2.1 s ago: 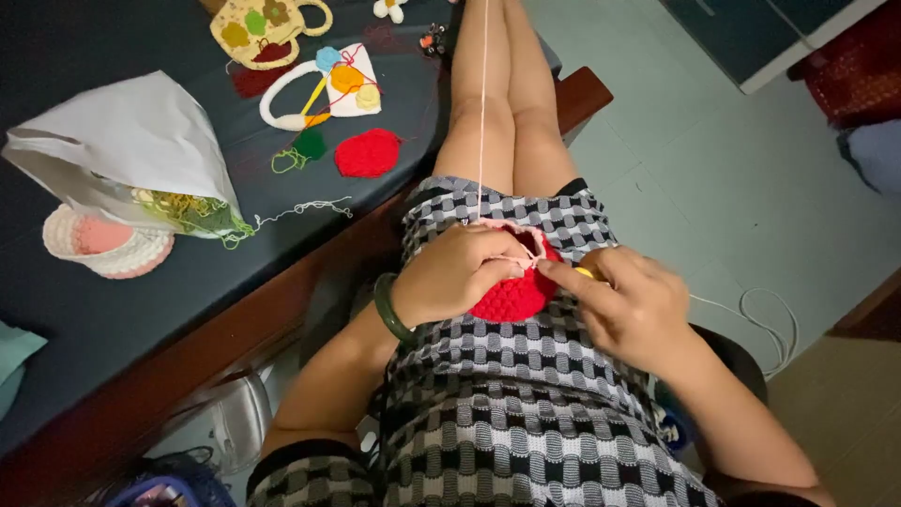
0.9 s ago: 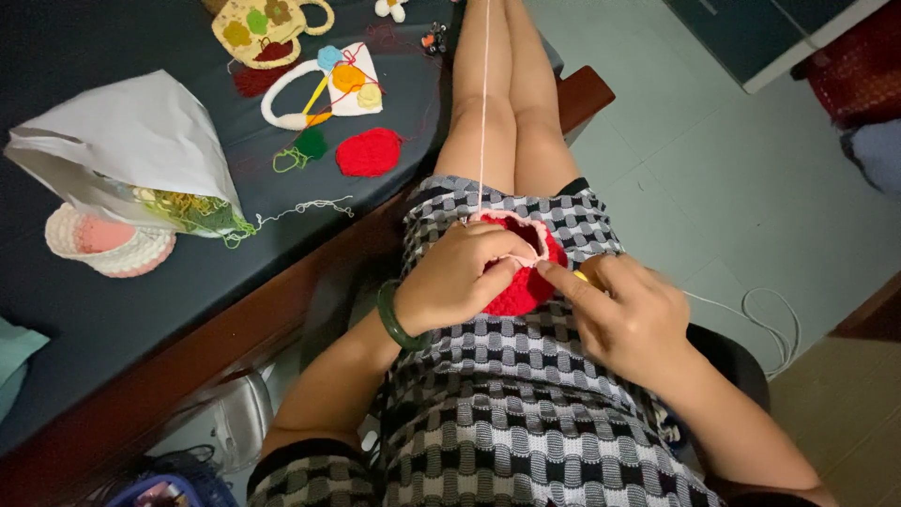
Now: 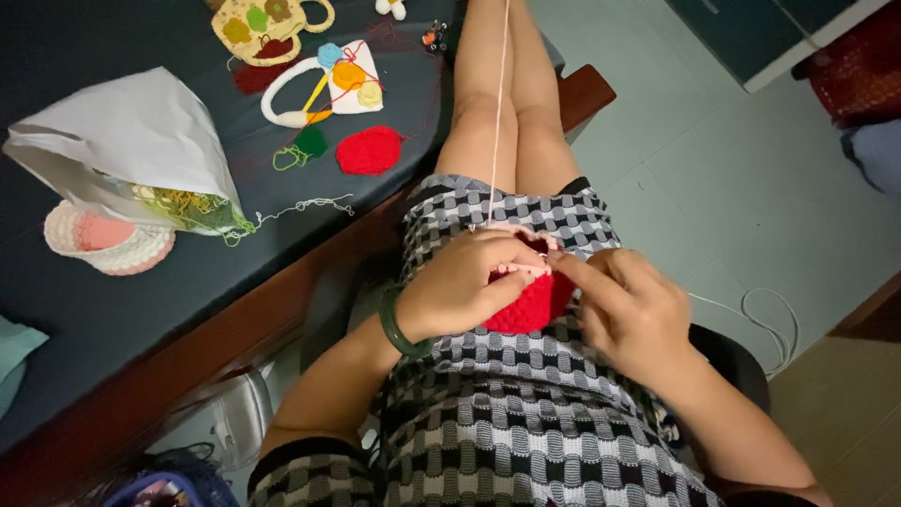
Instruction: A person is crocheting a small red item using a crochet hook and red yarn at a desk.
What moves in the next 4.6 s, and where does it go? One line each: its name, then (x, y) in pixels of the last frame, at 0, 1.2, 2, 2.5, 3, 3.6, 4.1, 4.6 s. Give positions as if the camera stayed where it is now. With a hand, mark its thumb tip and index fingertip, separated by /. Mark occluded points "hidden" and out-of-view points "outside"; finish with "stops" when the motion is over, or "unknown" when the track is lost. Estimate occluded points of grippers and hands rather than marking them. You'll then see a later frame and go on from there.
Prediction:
red crochet pouch with pink rim: (529, 286) (530, 281) (527, 247) (538, 277) (541, 280) (537, 256) (537, 251) (539, 272)
left hand: (528, 271)/(546, 269) (530, 259)/(544, 248) (525, 259)/(540, 249) (532, 254)/(543, 240) (534, 257)/(545, 240) (531, 261)/(552, 248) (531, 261)/(552, 250) (532, 255)/(546, 246)

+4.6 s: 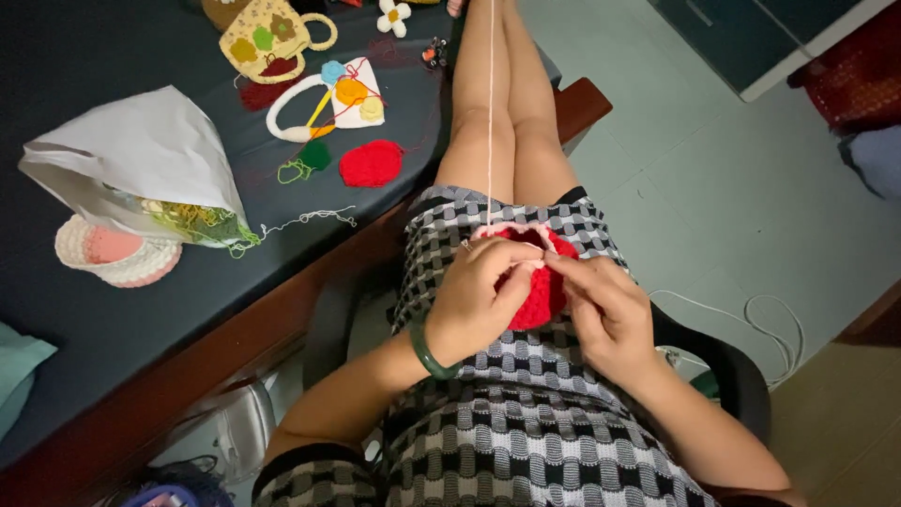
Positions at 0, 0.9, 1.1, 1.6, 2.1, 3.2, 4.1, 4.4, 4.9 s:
red crochet pouch with pink rim: (535, 277) (532, 273) (530, 267) (527, 258) (524, 259) (531, 297) (528, 299) (532, 296) (535, 288)
left hand: (528, 261)/(541, 252) (533, 280)/(548, 274) (529, 278)/(542, 275) (527, 273)/(538, 271) (530, 271)/(541, 264) (532, 263)/(544, 249) stops
right hand: (576, 283)/(548, 260) (584, 300)/(552, 283) (585, 297)/(552, 279) (578, 293)/(549, 275) (575, 290)/(551, 270) (582, 288)/(554, 262) stops

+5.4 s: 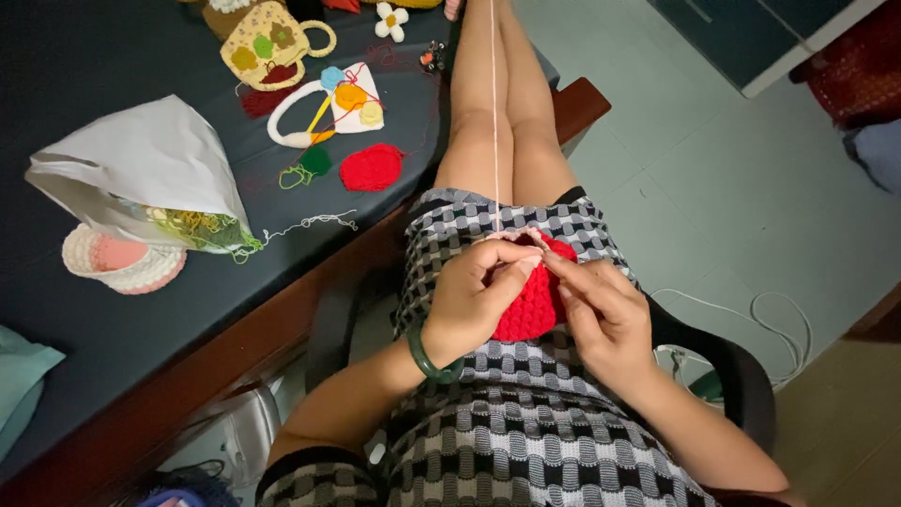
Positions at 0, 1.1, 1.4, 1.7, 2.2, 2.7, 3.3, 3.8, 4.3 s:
red crochet pouch with pink rim: (532, 290) (535, 268) (535, 265) (534, 263) (533, 260) (531, 259) (534, 258) (518, 249) (527, 268)
left hand: (529, 260)/(540, 246) (528, 274)/(539, 262) (527, 274)/(539, 262) (525, 270)/(536, 264) (523, 271)/(535, 264) (525, 272)/(537, 261) (529, 270)/(542, 260) (544, 272)/(549, 253) (540, 275)/(523, 219)

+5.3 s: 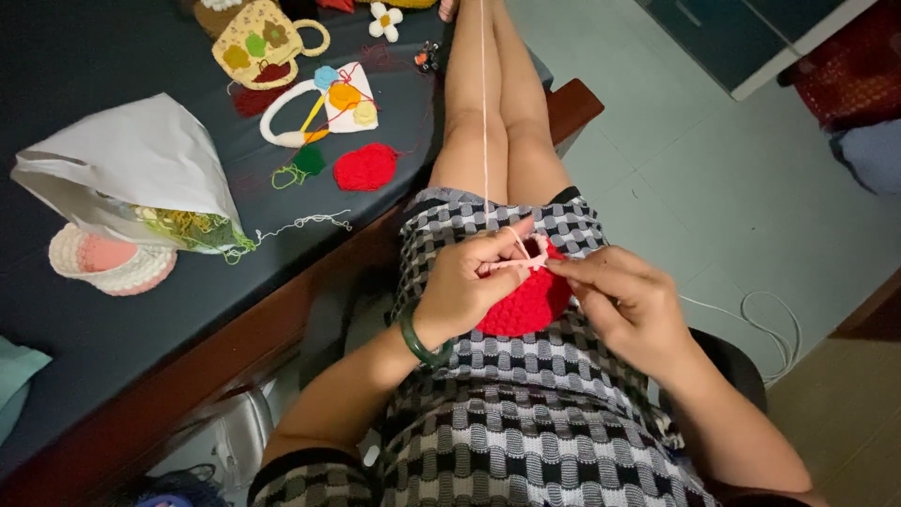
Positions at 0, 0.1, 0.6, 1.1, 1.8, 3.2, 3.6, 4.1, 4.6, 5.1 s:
red crochet pouch with pink rim: (522, 293) (521, 293) (523, 295) (523, 306) (517, 325) (523, 328) (525, 328) (527, 330) (531, 329) (529, 309)
yellow crochet hook: (566, 272) (566, 273) (567, 279) (566, 279) (565, 293) (580, 294) (575, 297) (583, 299) (586, 301) (568, 278)
pink yarn strand: (484, 130) (485, 129) (487, 129) (488, 133) (491, 141) (497, 144) (500, 144) (493, 143) (492, 142) (483, 139)
left hand: (523, 273)/(528, 227) (522, 278)/(530, 231) (524, 282)/(536, 236) (531, 283)/(539, 241) (530, 310)/(551, 265) (524, 315)/(558, 280) (531, 316)/(565, 283) (531, 320)/(575, 298) (535, 319)/(578, 288) (546, 286)/(543, 285)
right hand: (579, 280)/(556, 269) (586, 284)/(561, 272) (574, 287)/(552, 274) (574, 283)/(561, 272) (571, 297)/(558, 291) (581, 313)/(567, 306) (581, 316)/(564, 306) (587, 316)/(563, 306) (597, 309)/(566, 306) (569, 287)/(546, 266)

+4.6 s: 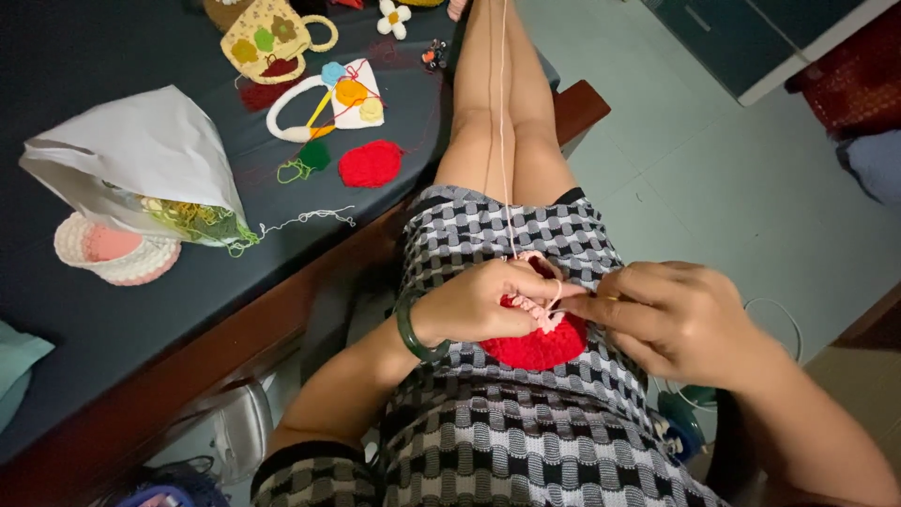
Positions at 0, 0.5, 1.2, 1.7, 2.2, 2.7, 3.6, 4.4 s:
red crochet pouch with pink rim: (535, 328) (534, 308) (537, 281) (523, 294) (531, 273) (521, 228) (526, 221) (522, 231)
yellow crochet hook: (591, 301) (573, 279) (568, 270) (566, 276) (579, 267) (571, 240) (559, 202) (555, 236)
pink yarn strand: (501, 141) (493, 137) (493, 134) (494, 133) (429, 131) (446, 116) stops
left hand: (539, 318)/(583, 288) (551, 286)/(548, 285) (543, 284)/(548, 277) (531, 252)/(537, 259) (434, 191)/(433, 195) (494, 254)/(525, 251) (556, 208)/(546, 195) (524, 215)/(521, 213)
right hand: (602, 310)/(571, 306) (574, 287)/(552, 266) (569, 273)/(554, 265) (541, 288)/(534, 287) (567, 291)/(551, 280) (541, 266)/(537, 268) (566, 217)/(551, 203) (563, 275)/(540, 254)

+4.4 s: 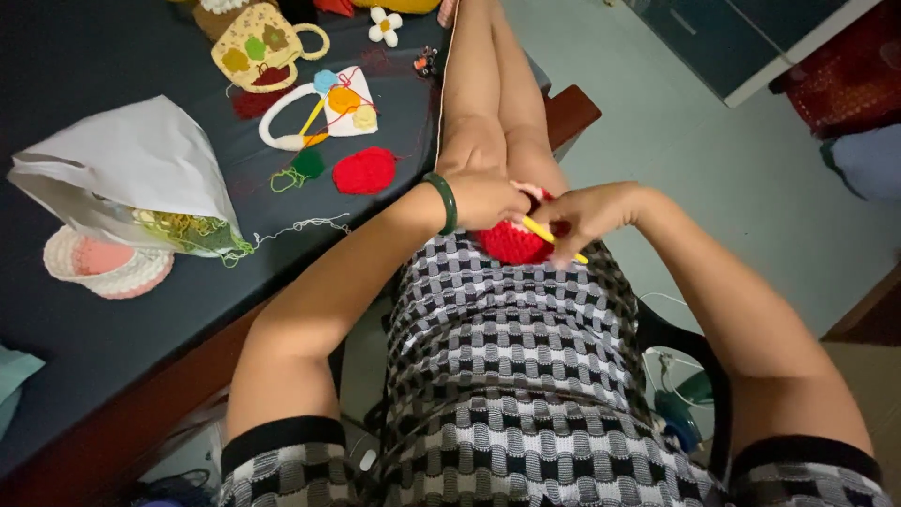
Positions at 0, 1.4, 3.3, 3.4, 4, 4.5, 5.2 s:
red crochet pouch with pink rim: (517, 232) (482, 154) (449, 165) (453, 169) (476, 229) (499, 205) (509, 226)
yellow crochet hook: (549, 237) (520, 82) (509, 107) (520, 113) (520, 205) (536, 217) (522, 268)
pink yarn strand: (441, 113) (441, 113) (441, 113) (441, 113) (441, 113) (427, 118) (490, 134)
left hand: (519, 216)/(516, 214) (485, 112)/(486, 123) (463, 118)/(462, 137) (475, 133)/(468, 140) (503, 199)/(500, 200) (505, 212)/(496, 213) (503, 253)/(498, 255)
right hand: (558, 275)/(535, 254) (581, 167)/(541, 180) (693, 143)/outside (648, 155)/(672, 18) (521, 218)/(499, 177) (532, 223)/(515, 203) (522, 275)/(507, 257)

